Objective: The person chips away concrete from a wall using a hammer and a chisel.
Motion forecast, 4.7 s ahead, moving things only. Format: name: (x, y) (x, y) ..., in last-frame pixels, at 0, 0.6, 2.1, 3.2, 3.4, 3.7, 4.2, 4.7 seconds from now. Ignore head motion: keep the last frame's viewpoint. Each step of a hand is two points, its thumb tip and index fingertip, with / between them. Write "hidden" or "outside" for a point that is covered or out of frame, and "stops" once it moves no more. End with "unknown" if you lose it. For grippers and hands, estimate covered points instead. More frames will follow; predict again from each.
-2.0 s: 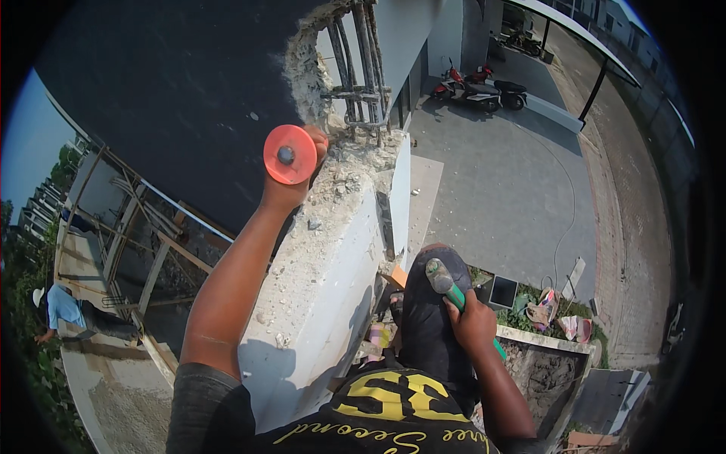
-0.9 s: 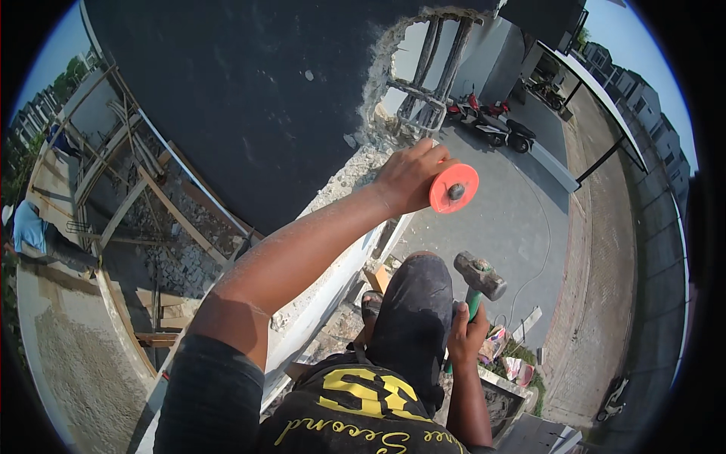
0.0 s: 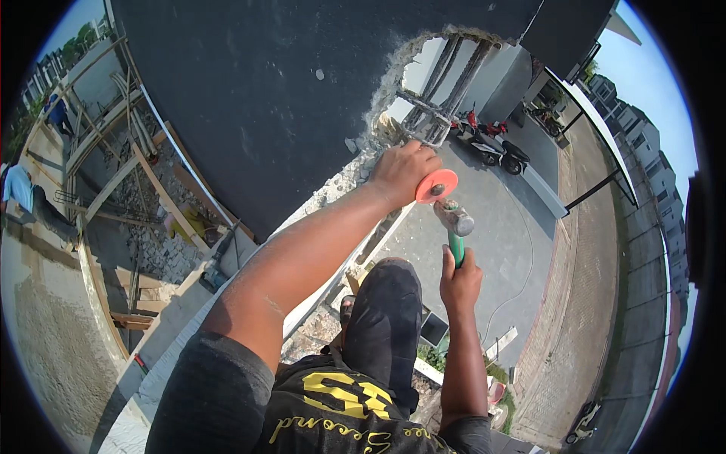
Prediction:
steel chisel with orange hand guard: (434, 185) (470, 213) (351, 199) (375, 229) (370, 229) (369, 231) (375, 231) (401, 210)
green-handled sledge hammer: (455, 232) (577, 311) (497, 347) (497, 358) (471, 373) (460, 374) (410, 368) (438, 257)
left hand: (437, 178)/(435, 168) (459, 199)/(463, 190) (367, 199)/(373, 185) (394, 221)/(400, 210) (384, 220)/(391, 210) (386, 221)/(392, 213) (388, 220)/(392, 210) (412, 216)/(415, 200)
right hand: (450, 253)/(457, 252) (555, 318)/(531, 306) (469, 339)/(470, 317) (457, 339)/(463, 324) (442, 340)/(460, 332) (430, 339)/(457, 332) (410, 323)/(429, 323) (426, 289)/(438, 288)

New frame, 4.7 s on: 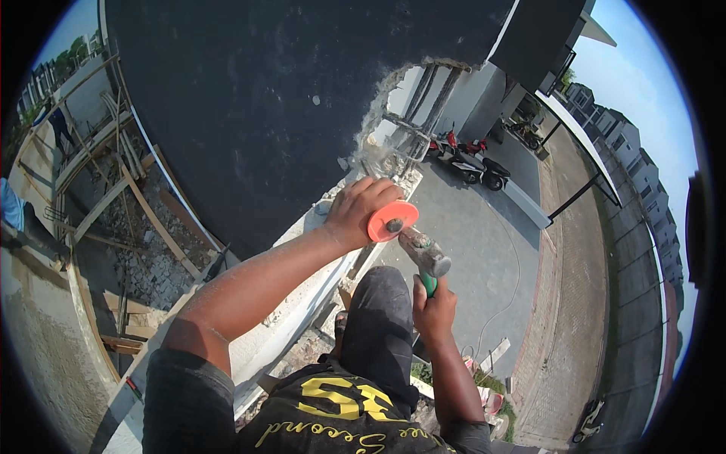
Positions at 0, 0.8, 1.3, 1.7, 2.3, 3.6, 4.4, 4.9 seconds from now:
steel chisel with orange hand guard: (391, 220) (391, 233) (340, 230) (337, 223) (365, 247) (411, 216) (382, 221) (371, 216)
green-handled sledge hammer: (427, 263) (484, 362) (379, 278) (359, 278) (394, 333) (509, 320) (442, 298) (405, 259)
left hand: (401, 225)/(403, 210) (396, 226)/(399, 211) (364, 230)/(369, 215) (360, 220)/(364, 211) (375, 231)/(373, 225) (413, 212)/(412, 201) (385, 213)/(389, 208) (377, 214)/(383, 205)
right hand: (417, 293)/(428, 291) (443, 337)/(458, 318) (401, 299)/(422, 290) (388, 302)/(417, 291) (405, 329)/(432, 317) (470, 309)/(463, 287) (423, 284)/(434, 279) (407, 278)/(424, 272)

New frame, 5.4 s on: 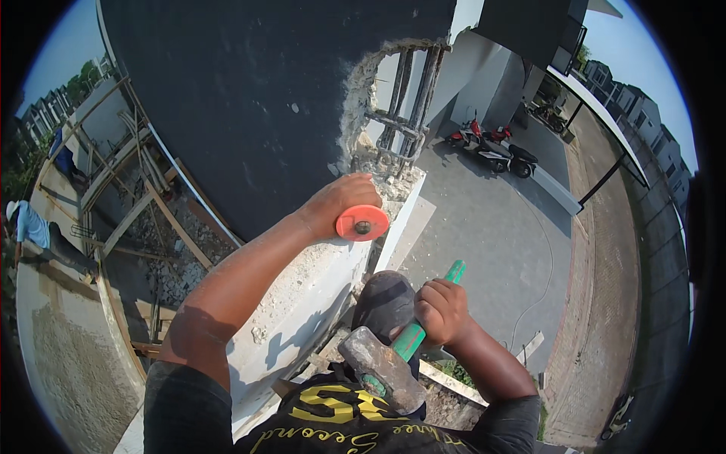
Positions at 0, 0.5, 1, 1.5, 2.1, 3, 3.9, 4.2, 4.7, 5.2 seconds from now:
steel chisel with orange hand guard: (362, 222) (359, 216) (359, 220) (353, 215) (354, 212) (353, 200) (356, 202) (356, 202) (355, 195) (359, 200)
green-handled sledge hammer: (390, 359) (380, 259) (377, 356) (364, 261) (372, 246) (380, 237) (378, 296) (372, 310) (365, 239) (385, 333)
left hand: (368, 216)/(373, 209) (365, 220)/(374, 208) (364, 220)/(373, 208) (363, 218)/(370, 203) (365, 216)/(369, 204) (361, 206)/(370, 192) (361, 204)/(370, 191) (364, 205)/(370, 191) (361, 201)/(367, 187) (365, 204)/(374, 190)
right hand: (396, 302)/(419, 289) (400, 279)/(423, 268) (393, 294)/(414, 280) (396, 273)/(413, 262) (401, 260)/(420, 250) (404, 254)/(420, 246) (402, 269)/(417, 260) (401, 262)/(420, 253) (395, 258)/(411, 251) (399, 267)/(419, 258)

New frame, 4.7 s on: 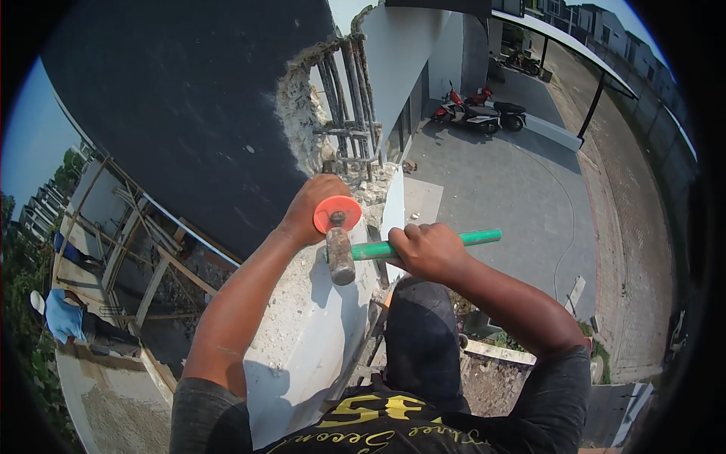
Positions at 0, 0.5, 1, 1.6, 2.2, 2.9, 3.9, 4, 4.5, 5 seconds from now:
steel chisel with orange hand guard: (337, 212) (342, 215) (340, 212) (340, 208) (347, 188) (345, 194) (379, 235) (385, 228) (369, 217) (401, 266)
green-handled sledge hammer: (357, 252) (397, 341) (357, 261) (362, 242) (398, 327) (398, 335) (410, 330) stops
left hand: (345, 215)/(346, 201) (350, 217)/(353, 201) (349, 214)/(351, 197) (347, 214)/(351, 196) (362, 200)/(360, 181) (369, 203)/(361, 190) (389, 240)/(384, 232) (391, 230)/(388, 222) (379, 223)/(372, 207) (406, 274)/(407, 258)
right hand: (393, 263)/(406, 250) (395, 272)/(413, 258) (398, 258)/(409, 245) (400, 243)/(412, 231) (419, 325)/(434, 313) (420, 344)/(433, 333) (427, 341)/(442, 335) stops

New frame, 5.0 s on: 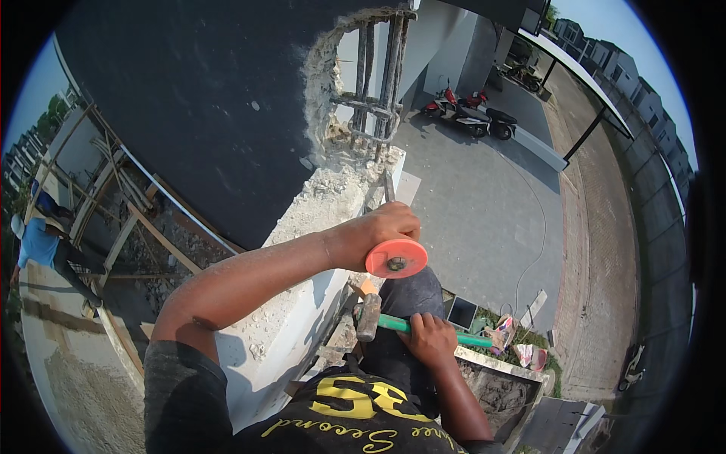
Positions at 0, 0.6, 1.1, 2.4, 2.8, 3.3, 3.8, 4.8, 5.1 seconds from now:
steel chisel with orange hand guard: (396, 255) (417, 268) (378, 283) (356, 208) (345, 196) (345, 202) (369, 202) (390, 206) (382, 192)
green-handled sledge hammer: (385, 321) (381, 320) (382, 320) (375, 259) (386, 252) (388, 285) (439, 329) (423, 234) (523, 360)
left hand: (399, 264)/(404, 248) (422, 269)/(429, 255) (386, 281)/(392, 272) (364, 214)/(364, 199) (361, 204)/(358, 188) (351, 205)/(354, 191) (368, 205)/(370, 192) (399, 197)/(391, 198) (394, 180)/(387, 175)
right hand: (399, 331)/(417, 327) (397, 330)/(415, 326) (397, 330)/(414, 325) (378, 291)/(393, 287) (390, 290)/(403, 286) (385, 299)/(398, 297) (406, 299)/(417, 291) (413, 273)/(413, 261) (489, 360)/(472, 312)

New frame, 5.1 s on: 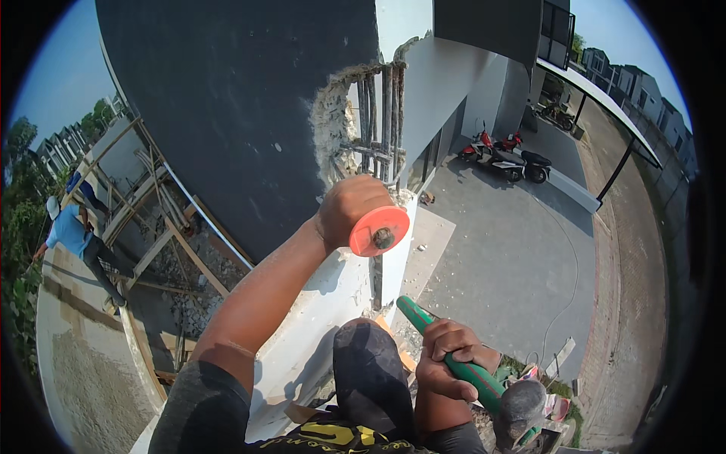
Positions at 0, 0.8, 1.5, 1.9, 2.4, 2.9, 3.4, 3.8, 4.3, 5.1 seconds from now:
steel chisel with orange hand guard: (379, 230) (366, 226) (364, 222) (354, 227) (359, 230) (353, 229) (352, 227) (340, 227) (384, 224) (404, 216)
green-handled sledge hammer: (499, 400) (473, 385) (452, 283) (422, 285) (464, 396) (404, 259) (374, 291) (395, 304) (470, 310) (438, 254)
left hand: (390, 219)/(383, 215) (378, 215)/(371, 209) (377, 219)/(369, 210) (369, 221)/(362, 214) (368, 220)/(361, 215) (368, 221)/(360, 216) (364, 226)/(357, 220) (358, 224)/(349, 220) (392, 224)/(388, 216) (409, 214)/(404, 208)
right hand: (461, 395)/(452, 347) (399, 336)/(412, 328) (430, 304)/(430, 299) (400, 302)/(414, 300) (405, 326)/(418, 317) (404, 285)/(412, 280) (382, 306)/(396, 299) (384, 306)/(401, 301) (429, 307)/(435, 302) (434, 293)/(432, 284)

